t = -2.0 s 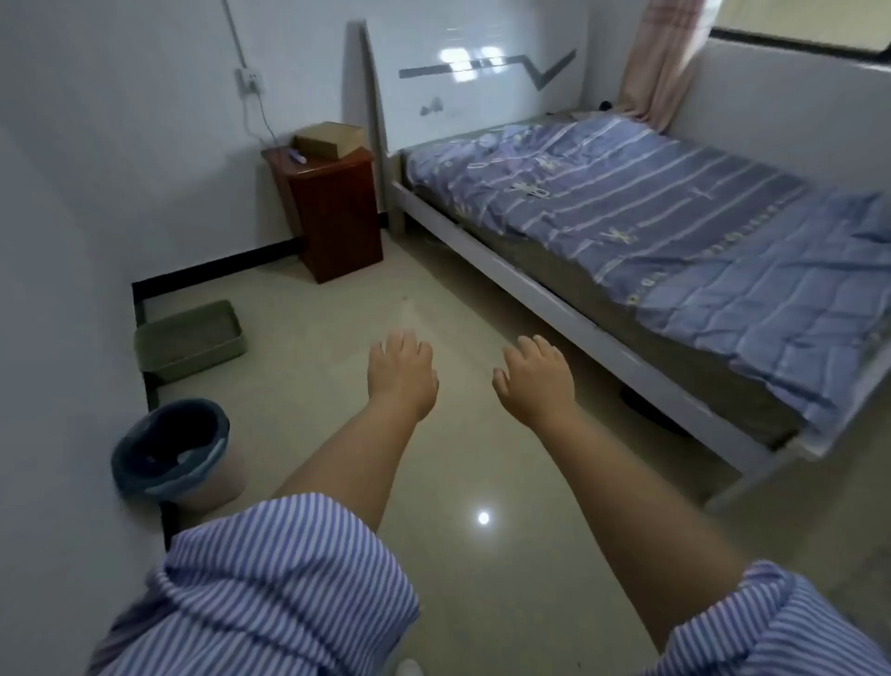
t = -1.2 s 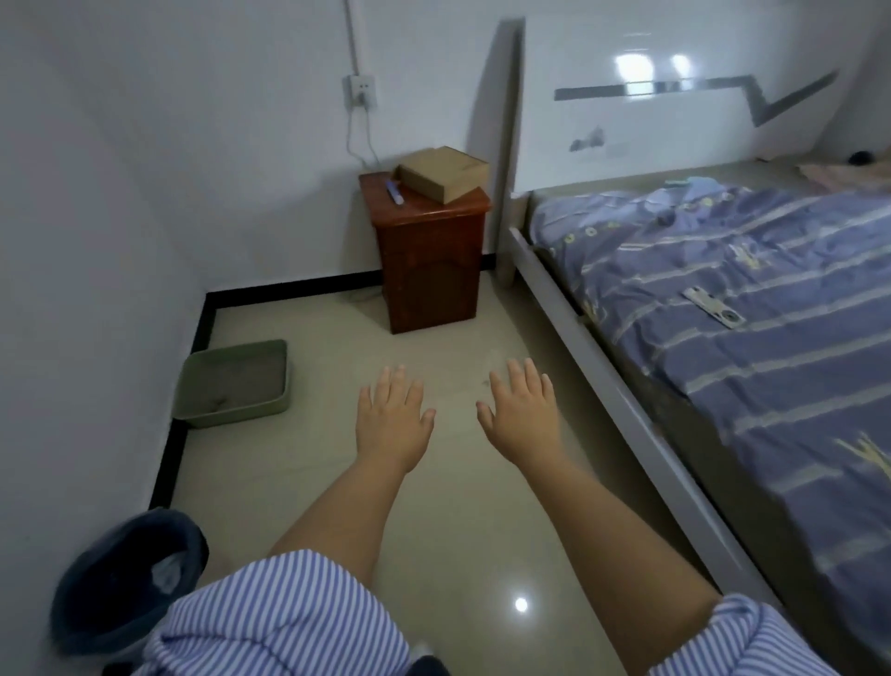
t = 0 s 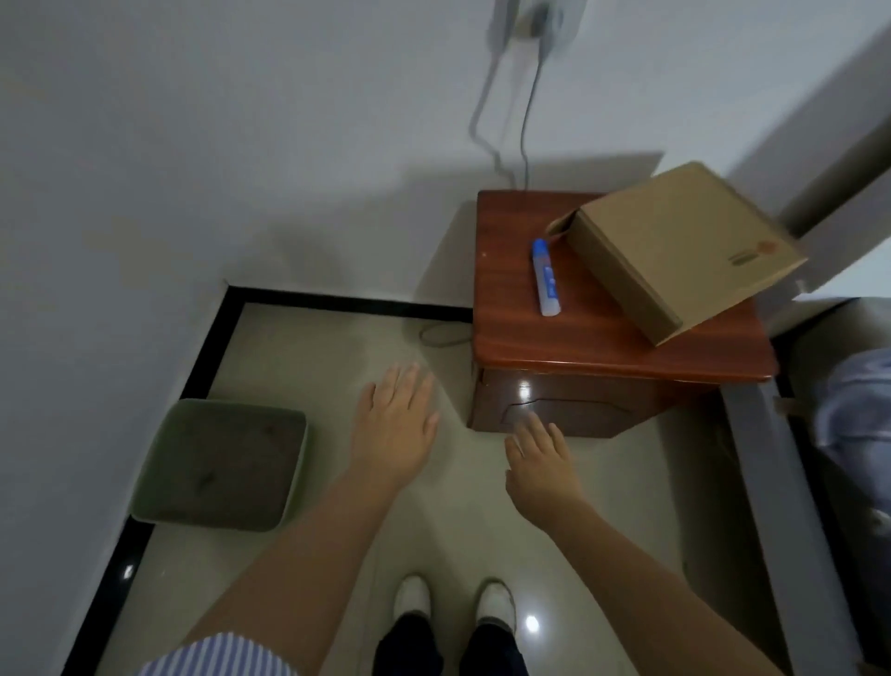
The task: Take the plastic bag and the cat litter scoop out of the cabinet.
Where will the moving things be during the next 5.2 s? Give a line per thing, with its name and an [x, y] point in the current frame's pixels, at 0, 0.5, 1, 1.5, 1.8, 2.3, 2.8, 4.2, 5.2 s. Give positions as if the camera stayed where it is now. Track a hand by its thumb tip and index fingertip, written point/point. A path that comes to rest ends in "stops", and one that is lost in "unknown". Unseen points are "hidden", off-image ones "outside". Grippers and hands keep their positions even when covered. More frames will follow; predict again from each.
red-brown wooden cabinet door: [571, 413] [571, 413] [579, 424] [616, 475] [631, 492] [656, 469] [715, 483] [715, 483] hidden
translucent plastic bag with red print: hidden hidden hidden hidden hidden hidden [538, 389] [502, 364] [358, 430]
white slotted litter scoop: hidden hidden hidden hidden hidden hidden hidden [542, 406] [393, 450]
left hand: [435, 409]/[424, 381] [453, 342]/[473, 317] [450, 342]/[473, 317] [475, 465]/[494, 434] [586, 523]/[613, 494] [728, 561]/[776, 535] [525, 467]/[527, 440] [498, 395]/[495, 389] [350, 466]/[355, 458]
right hand: [507, 466]/[515, 425] [489, 420]/[479, 390] [489, 435]/[487, 423] [549, 575]/[537, 578] [648, 611]/[649, 608] [805, 660]/[814, 649] [586, 516]/[587, 490] [554, 423]/[557, 429] [430, 444]/[435, 457]

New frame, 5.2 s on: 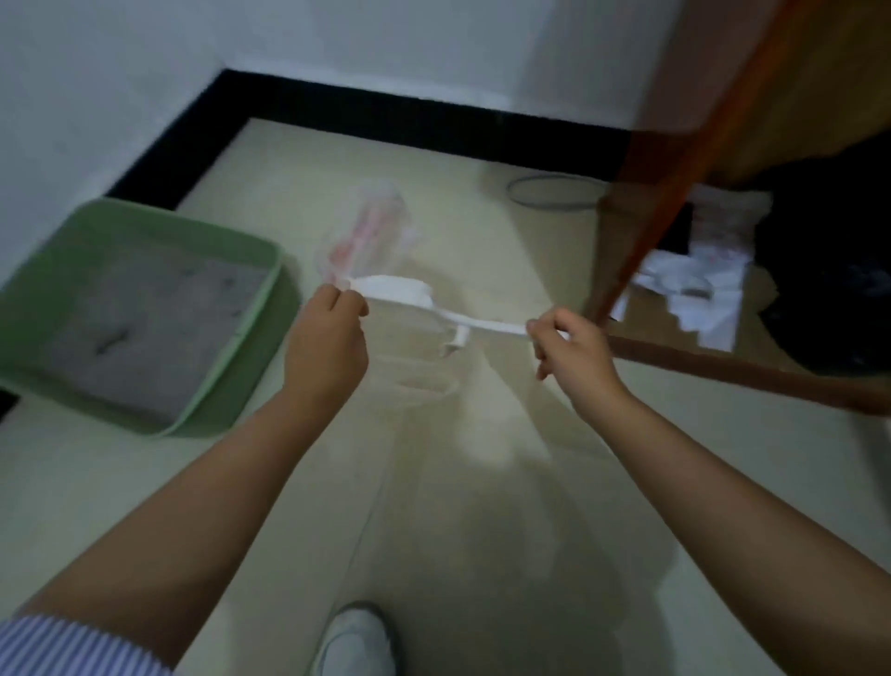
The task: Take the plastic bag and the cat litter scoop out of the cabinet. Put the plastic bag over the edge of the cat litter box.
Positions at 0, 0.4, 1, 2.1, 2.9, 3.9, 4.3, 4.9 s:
translucent plastic bag with red print: [370, 251] [59, 225] [15, 286] outside [71, 343] outside outside [22, 366]
white slotted litter scoop: [439, 309] [4, 212] [75, 317] outside stops
left hand: [336, 324]/[351, 312] [55, 303]/[76, 289] [6, 335]/[36, 334] outside outside/[4, 364] outside outside outside
right hand: [527, 322]/[539, 343] [271, 251]/[276, 269] [216, 350]/[234, 336] [20, 290]/[4, 302] [75, 341]/[85, 292] outside [72, 240]/[70, 221] [80, 295]/[77, 319]

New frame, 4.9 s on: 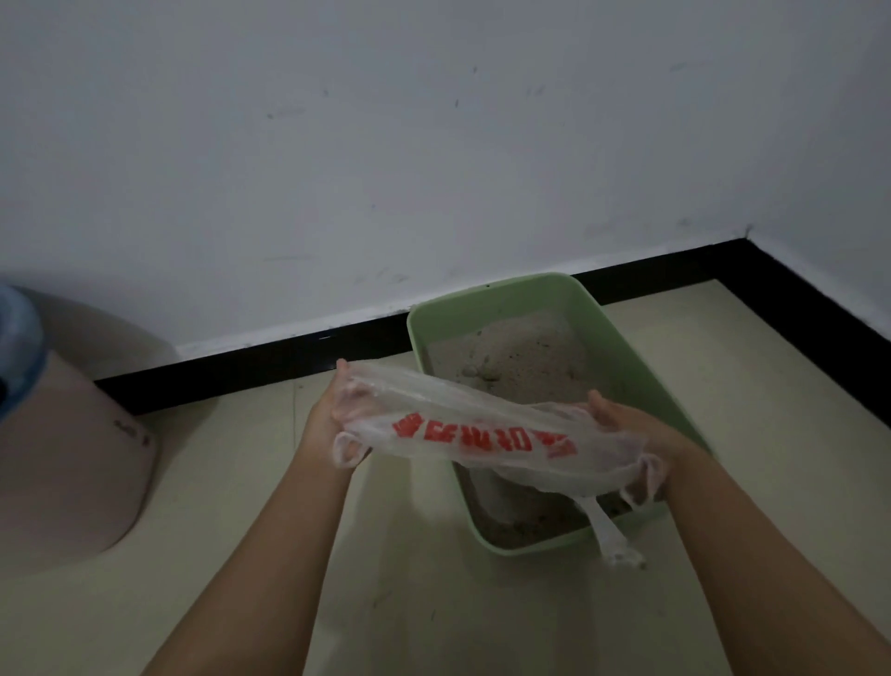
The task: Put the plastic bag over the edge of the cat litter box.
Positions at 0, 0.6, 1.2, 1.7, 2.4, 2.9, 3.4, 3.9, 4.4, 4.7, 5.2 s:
translucent plastic bag with red print: [487, 433] [490, 408] [485, 422] [522, 435] [521, 526] [486, 473] [475, 459] [484, 436] [498, 456] [486, 441] [468, 473]
left hand: [345, 356]/[373, 372] [416, 448]/[413, 432] [400, 367]/[440, 394] [470, 474]/[488, 432] [455, 544]/[439, 555] [402, 499]/[432, 489] [404, 455]/[415, 443] [415, 465]/[417, 440] [431, 479]/[447, 450] [387, 427]/[392, 438] [374, 470]/[399, 462]
right hand: [566, 408]/[550, 427] [576, 372]/[573, 377] [563, 409]/[552, 410] [580, 378]/[578, 388] [611, 530]/[609, 537] [531, 466]/[542, 447] [572, 414]/[575, 419] [569, 385]/[549, 390] [547, 374]/[542, 421] [537, 383]/[536, 415] [546, 417]/[537, 437]

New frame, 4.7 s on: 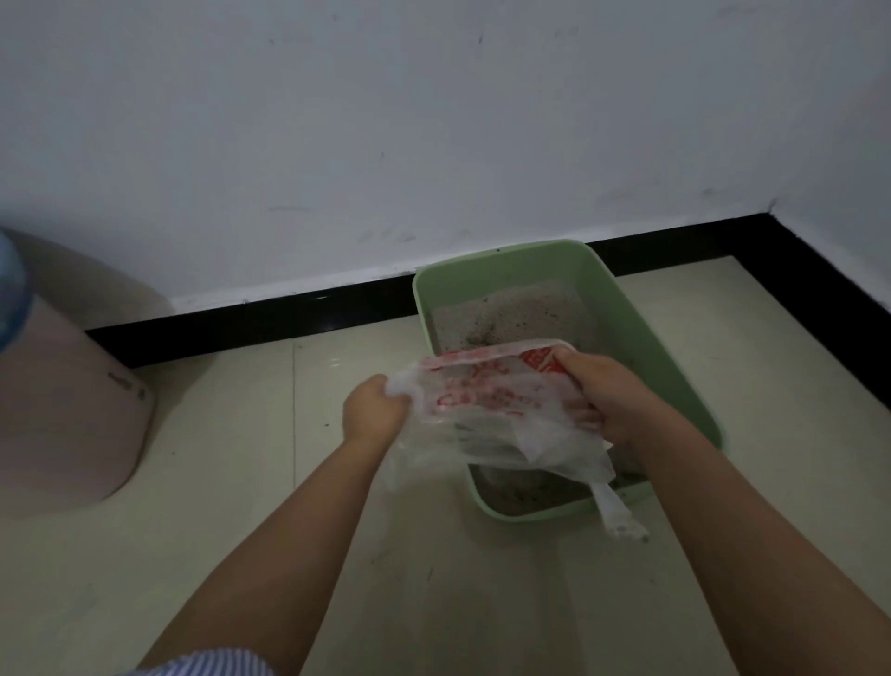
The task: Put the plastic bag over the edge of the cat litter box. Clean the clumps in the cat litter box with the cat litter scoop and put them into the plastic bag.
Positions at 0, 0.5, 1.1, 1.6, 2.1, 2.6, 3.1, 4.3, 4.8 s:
translucent plastic bag with red print: [494, 408] [477, 440] [400, 404] [334, 439] [343, 442] [328, 449] stops
white slotted litter scoop: [604, 496] [604, 496] [604, 496] [604, 496] [604, 496] [569, 438] [621, 371] [618, 404] [624, 411]
left hand: [392, 391]/[397, 401] [385, 434]/[408, 426] [326, 397]/[318, 403] [280, 443]/[248, 436] [256, 429]/[251, 428] [446, 371]/[421, 331] [472, 400]/[445, 354] [446, 405]/[423, 374] [462, 443]/[430, 413]
right hand: [551, 352]/[550, 384] [558, 388]/[547, 407] [480, 348]/[488, 353] [366, 409]/[395, 401] [389, 385]/[379, 353] [545, 452]/[570, 436] [652, 396]/[668, 409] [651, 403]/[663, 418] [664, 407]/[676, 422]

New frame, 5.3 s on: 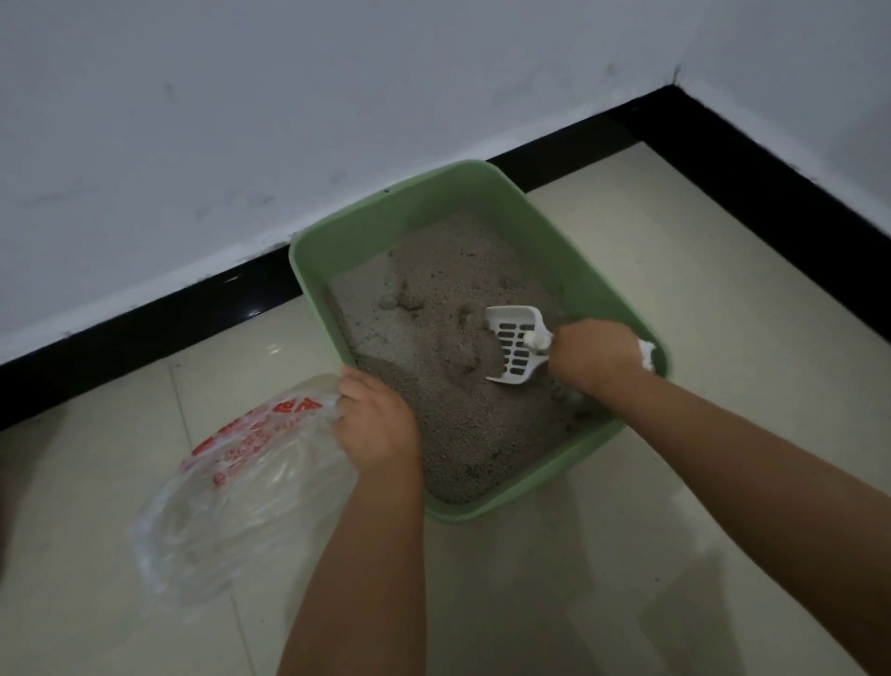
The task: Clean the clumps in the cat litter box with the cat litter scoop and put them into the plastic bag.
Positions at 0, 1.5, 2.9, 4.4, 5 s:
white slotted litter scoop: [526, 343] [490, 317] [248, 453] [455, 351] [440, 326]
large oval litter clump: [457, 348] [479, 287] [263, 422] [267, 476] [267, 476]
small litter clump: hidden [482, 333] [311, 442] [319, 473] [319, 473]
right hand: [554, 346]/[572, 372] [549, 329]/[550, 338] [338, 435]/[339, 418] [507, 372]/[525, 366] [488, 351]/[485, 352]

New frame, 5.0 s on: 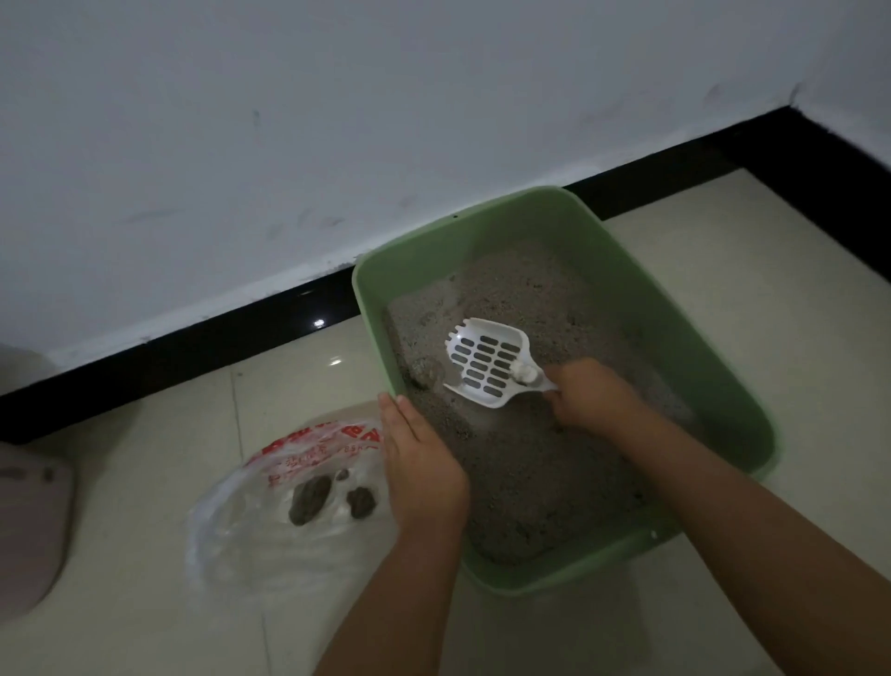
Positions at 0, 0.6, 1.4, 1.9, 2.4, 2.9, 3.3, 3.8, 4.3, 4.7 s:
translucent plastic bag with red print: [288, 505] [288, 505] [288, 505] [288, 505] [288, 505] [288, 505] [288, 505] [288, 505] [288, 505] [316, 505]
white slotted litter scoop: [501, 367] [514, 354] [568, 360] [497, 381] [502, 356] [533, 359] [536, 368] [536, 376] [350, 470] [332, 466]
medium round litter clump: [425, 372] [468, 361] [467, 371] [467, 371] [475, 340] [515, 345] [521, 367] [529, 372] [326, 462] [305, 504]
left hand: [427, 427]/[394, 376] [417, 437]/[382, 386] [418, 440]/[386, 386] [415, 438]/[382, 385] [425, 426]/[385, 383] [444, 418]/[389, 384] [442, 423]/[389, 387] [430, 422]/[385, 392] [210, 573]/[133, 564] [249, 547]/[186, 532]
right hand: [551, 395]/[547, 395] [561, 377]/[558, 381] [631, 360]/[642, 369] [529, 401]/[544, 412] [539, 383]/[537, 384] [586, 399]/[577, 395] [594, 409]/[587, 402] [598, 421]/[589, 407] [403, 482]/[413, 472] [391, 466]/[391, 451]

